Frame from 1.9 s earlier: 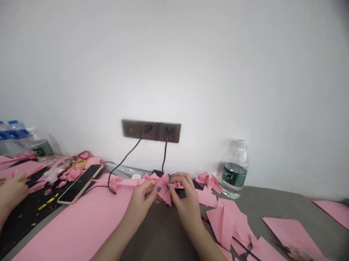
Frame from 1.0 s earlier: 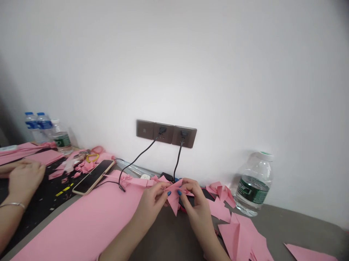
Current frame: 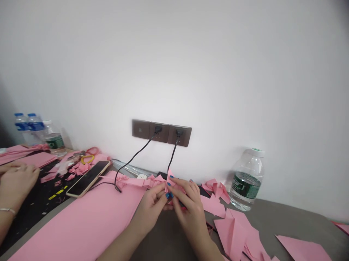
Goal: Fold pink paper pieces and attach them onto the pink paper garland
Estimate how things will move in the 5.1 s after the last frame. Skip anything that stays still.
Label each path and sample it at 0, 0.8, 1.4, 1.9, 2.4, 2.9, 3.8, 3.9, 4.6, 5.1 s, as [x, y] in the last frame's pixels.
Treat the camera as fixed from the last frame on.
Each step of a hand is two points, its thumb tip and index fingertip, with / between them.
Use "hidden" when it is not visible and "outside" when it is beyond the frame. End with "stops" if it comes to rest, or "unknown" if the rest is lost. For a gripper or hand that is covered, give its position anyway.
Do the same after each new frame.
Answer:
folded pink paper piece: [168, 187] [171, 186] [174, 189] [173, 190] [176, 203] [175, 206] [170, 186] [171, 190] [168, 189] [169, 185]
left hand: [173, 193]/[178, 186] [168, 187]/[174, 185] [171, 190]/[177, 186] [171, 192]/[169, 206] [172, 195]/[166, 211] [172, 197]/[167, 211] [167, 184]/[170, 191] [168, 186]/[171, 193] [170, 189]/[175, 196] [166, 185]/[167, 192]
right hand: [176, 193]/[166, 189] [180, 193]/[172, 184] [179, 185]/[181, 198] [176, 187]/[176, 201] [173, 193]/[167, 201] [175, 191]/[170, 201] [170, 195]/[165, 197] [169, 195]/[167, 199] [169, 193]/[173, 195] [167, 193]/[170, 189]

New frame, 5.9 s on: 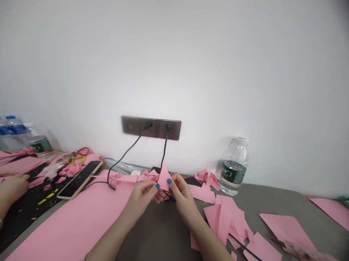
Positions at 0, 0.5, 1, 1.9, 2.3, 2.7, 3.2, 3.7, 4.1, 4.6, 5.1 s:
folded pink paper piece: [164, 178] [162, 178] [162, 180] [162, 188] [164, 188] [163, 188] [163, 182] [160, 178] [161, 183] [161, 184] [157, 181]
left hand: [163, 185]/[164, 193] [164, 185]/[166, 195] [164, 188]/[164, 201] [162, 184]/[162, 181] [161, 185]/[162, 187] [165, 187]/[159, 183] [163, 183]/[163, 181] [163, 182]/[163, 183] [167, 189]/[167, 183] [162, 183]/[161, 185] [158, 180]/[156, 179]
right hand: [168, 178]/[172, 188] [168, 181]/[169, 191] [168, 180]/[170, 192] [169, 182]/[164, 184] [168, 180]/[166, 179] [167, 180]/[164, 180] [165, 181]/[166, 180] [168, 182]/[166, 181] [168, 181]/[167, 182] [169, 183]/[165, 185] [163, 187]/[160, 190]

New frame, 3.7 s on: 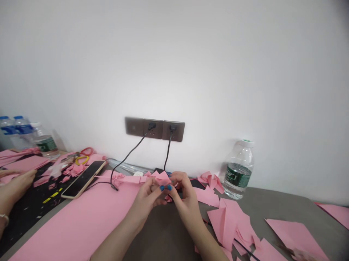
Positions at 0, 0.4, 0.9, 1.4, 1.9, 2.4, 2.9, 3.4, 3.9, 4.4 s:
folded pink paper piece: [163, 179] [165, 185] [164, 185] [160, 182] [164, 183] [164, 183] [166, 187] [164, 184] [165, 187] [165, 187]
left hand: [166, 184]/[166, 185] [170, 191]/[170, 185] [165, 185]/[164, 187] [161, 182]/[159, 180] [165, 184]/[166, 185] [166, 186]/[166, 184] [168, 190]/[170, 188] [169, 187]/[166, 203] [164, 185]/[160, 203] [163, 184]/[159, 201]
right hand: [171, 184]/[169, 182] [171, 183]/[170, 184] [172, 185]/[169, 187] [166, 188]/[163, 192] [171, 183]/[173, 186] [170, 182]/[171, 186] [169, 184]/[171, 184] [169, 181]/[171, 189] [169, 183]/[170, 192] [169, 183]/[169, 192]

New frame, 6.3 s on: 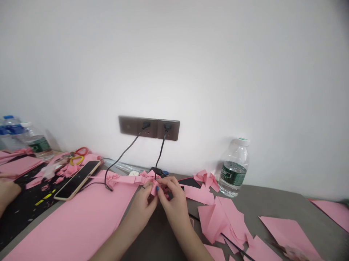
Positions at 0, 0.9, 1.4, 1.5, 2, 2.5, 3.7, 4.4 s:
left hand: [159, 192]/[162, 186] [151, 191]/[153, 182] [158, 188]/[158, 191] [157, 187]/[159, 188] [156, 184]/[159, 185] [156, 185]/[160, 183] [159, 187]/[158, 193] [158, 182]/[161, 180]
right hand: [161, 187]/[155, 182] [161, 191]/[154, 183] [162, 185]/[162, 181] [162, 183]/[162, 180] [163, 182]/[162, 181] [162, 186]/[160, 179] [168, 186]/[163, 186] [164, 185]/[158, 183]

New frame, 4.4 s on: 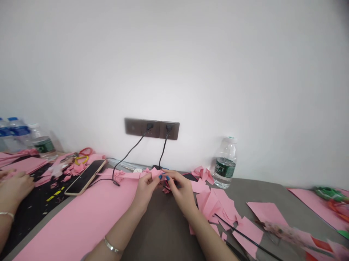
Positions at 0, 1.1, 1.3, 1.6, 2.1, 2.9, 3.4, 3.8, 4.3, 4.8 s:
folded pink paper piece: [159, 175] [166, 179] [165, 178] [165, 179] [165, 179] [163, 178] [165, 180] stops
left hand: [162, 175]/[164, 174] [163, 176]/[163, 186] [164, 176]/[164, 176] [165, 176]/[163, 181] [164, 176]/[162, 180] [161, 173]/[162, 175] [165, 178]/[164, 179] [164, 176]/[161, 176] stops
right hand: [168, 177]/[162, 175] [170, 172]/[170, 179] [169, 173]/[168, 177] [168, 174]/[167, 177] [167, 174]/[165, 178] [167, 175]/[167, 176] [168, 175]/[167, 173] [171, 173]/[171, 170] [169, 174]/[169, 172] [165, 177]/[165, 174]

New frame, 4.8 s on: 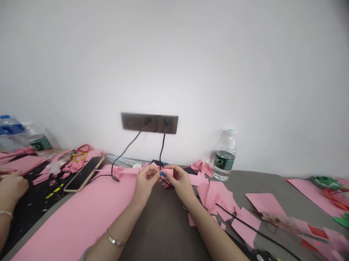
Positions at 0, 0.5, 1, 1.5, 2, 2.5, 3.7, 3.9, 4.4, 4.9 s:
left hand: [163, 171]/[160, 174] [163, 171]/[162, 170] [162, 172]/[161, 171] [163, 173]/[160, 180] [162, 172]/[162, 180] [161, 170]/[162, 172] stops

